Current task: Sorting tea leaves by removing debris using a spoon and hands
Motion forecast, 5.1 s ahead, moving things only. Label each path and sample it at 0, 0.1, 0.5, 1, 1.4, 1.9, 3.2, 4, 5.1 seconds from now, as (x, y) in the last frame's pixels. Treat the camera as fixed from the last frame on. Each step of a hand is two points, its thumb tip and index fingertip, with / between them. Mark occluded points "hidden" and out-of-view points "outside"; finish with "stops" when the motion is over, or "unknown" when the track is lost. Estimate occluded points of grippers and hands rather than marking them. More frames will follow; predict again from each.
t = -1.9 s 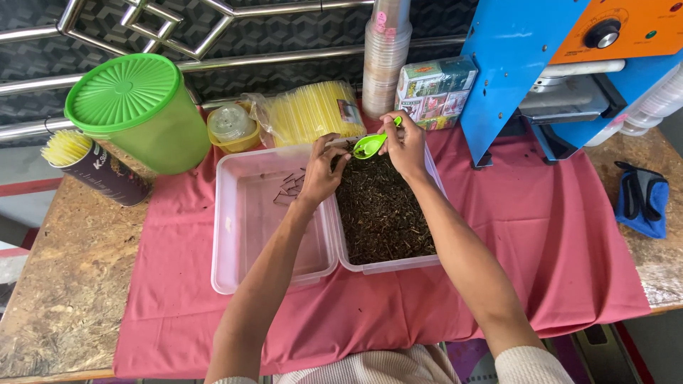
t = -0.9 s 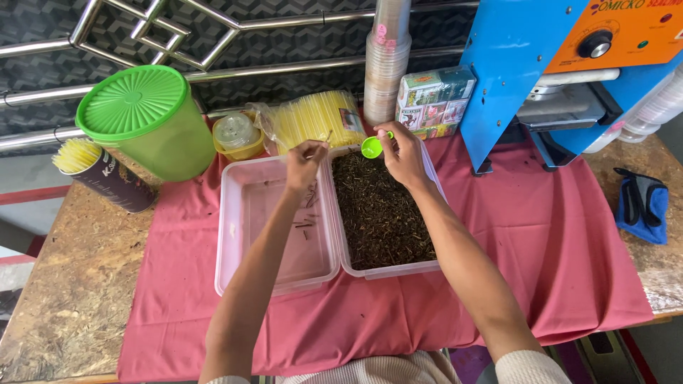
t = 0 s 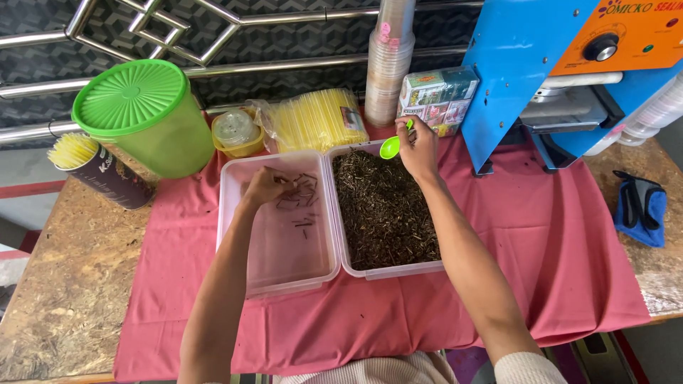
green plastic spoon: (394, 143) (395, 143) (384, 141) (371, 152) (360, 155) (383, 157) (397, 146) (381, 156) (358, 238)
left hand: (295, 183)/(293, 181) (297, 183)/(291, 180) (302, 175)/(297, 173) (336, 169)/(322, 170) (336, 167)/(326, 170) (333, 167)/(328, 164) (351, 183)/(353, 179) (347, 170)/(346, 169) (349, 170)/(348, 170)
right hand: (400, 124)/(395, 122) (402, 125)/(396, 123) (397, 126)/(387, 124) (384, 156)/(373, 146) (369, 155)/(358, 149) (389, 158)/(384, 152) (391, 138)/(393, 152) (391, 134)/(384, 127) (353, 229)/(345, 233)

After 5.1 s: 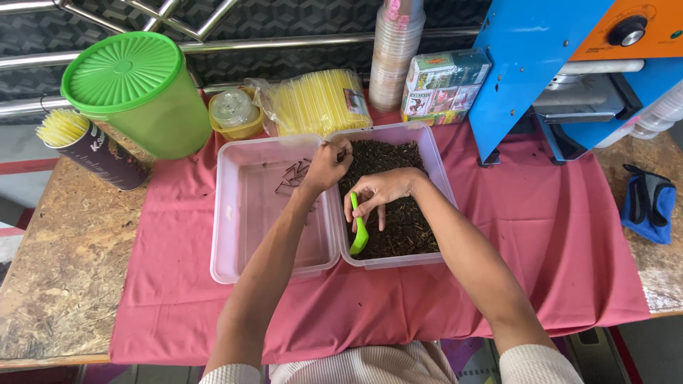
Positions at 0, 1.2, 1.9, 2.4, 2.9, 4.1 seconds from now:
green plastic spoon: (360, 228) (399, 229) (419, 228) (400, 201) (380, 171) (399, 148)
right hand: (355, 219)/(346, 223) (400, 226)/(396, 219) (441, 230)/(435, 232) (404, 202)/(394, 197) (399, 175)/(384, 176) (414, 167)/(407, 149)

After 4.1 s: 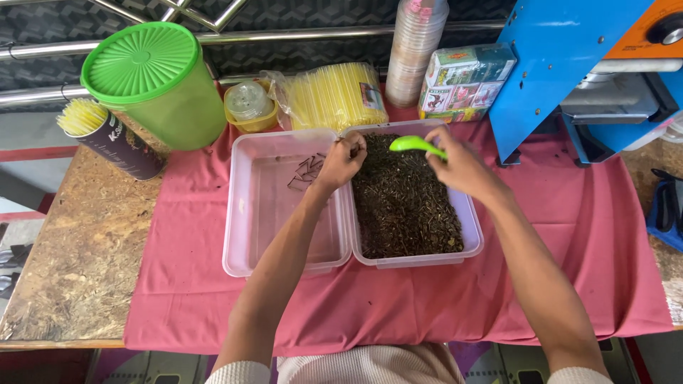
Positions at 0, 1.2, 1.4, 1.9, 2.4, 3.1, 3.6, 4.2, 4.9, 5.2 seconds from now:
green plastic spoon: (416, 145) (412, 153) (407, 152) (394, 147) (396, 148) (397, 144) (399, 138) stops
left hand: (363, 151)/(363, 152) (363, 152)/(364, 155) (363, 153)/(364, 155) (363, 152)/(364, 155) (364, 151)/(365, 155) (364, 153)/(367, 152) (383, 156)/(375, 138) (383, 158)/(379, 143) (377, 155)/(370, 142) (370, 150)/(371, 141)
right hand: (431, 166)/(424, 147) (411, 142)/(416, 144) (401, 136)/(412, 139) (388, 149)/(392, 152) (389, 151)/(389, 156) (393, 144)/(391, 149) (397, 130)/(394, 133) stops

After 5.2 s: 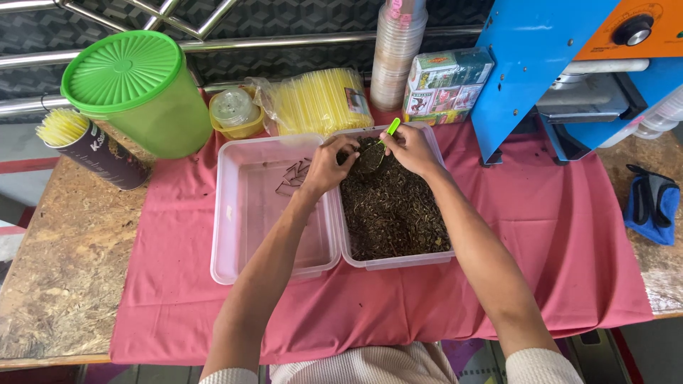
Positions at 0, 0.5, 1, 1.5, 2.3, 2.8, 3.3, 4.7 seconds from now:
green plastic spoon: (384, 140) (387, 131) (408, 126) (407, 128) (406, 131) (401, 137) (403, 147) (400, 135)
right hand: (383, 135)/(381, 136) (392, 124)/(391, 125) (411, 117)/(416, 107) (405, 137)/(410, 142) (397, 125)/(403, 120) (402, 122)/(410, 124) (406, 127)/(415, 136) (409, 119)/(409, 128)

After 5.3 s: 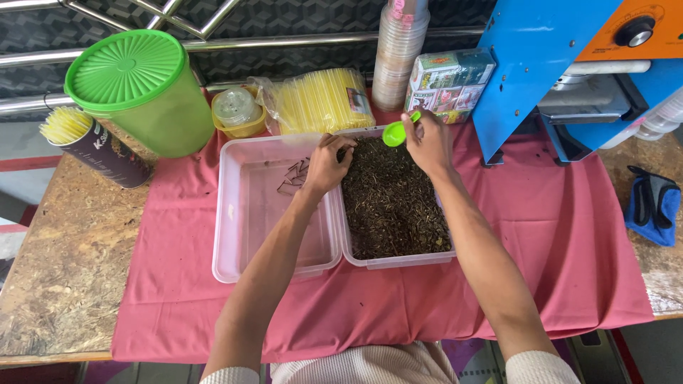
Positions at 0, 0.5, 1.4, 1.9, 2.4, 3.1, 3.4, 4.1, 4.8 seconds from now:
green plastic spoon: (399, 130) (401, 141) (395, 131) (395, 136) (394, 137) (387, 133) stops
right hand: (406, 117)/(407, 123) (410, 119)/(415, 135) (403, 118)/(406, 132) (403, 120)/(407, 131) (404, 123)/(402, 135) (399, 120)/(398, 126) (392, 124)/(393, 126) (390, 126)/(390, 131) (393, 123)/(395, 125)

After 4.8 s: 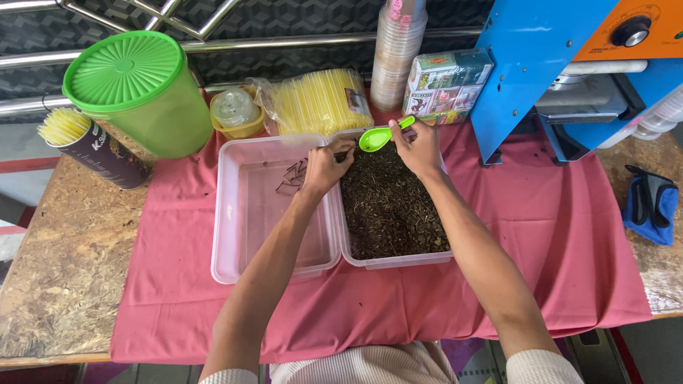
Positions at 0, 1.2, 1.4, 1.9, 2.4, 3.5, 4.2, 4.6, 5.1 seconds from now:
green plastic spoon: (382, 135) (381, 135) (381, 135) (382, 135) (383, 134) (390, 131) (404, 132) (410, 147) (405, 149)
small pinch of brown tea stems: (354, 147) (352, 149) (352, 149) (354, 148) (349, 146) (289, 191) hidden hidden hidden
left hand: (353, 152)/(355, 145) (350, 152)/(354, 148) (348, 153)/(354, 148) (355, 150)/(355, 146) (352, 145)/(345, 143) (291, 194)/(286, 192) (312, 180)/(316, 171) (321, 173)/(324, 168) (324, 152)/(329, 139)
right hand: (391, 125)/(393, 126) (390, 124)/(392, 126) (389, 124)/(391, 126) (390, 124)/(391, 125) (389, 124)/(392, 124) (398, 118)/(398, 123) (413, 113)/(413, 113) (413, 121)/(419, 121) (406, 127)/(411, 123)

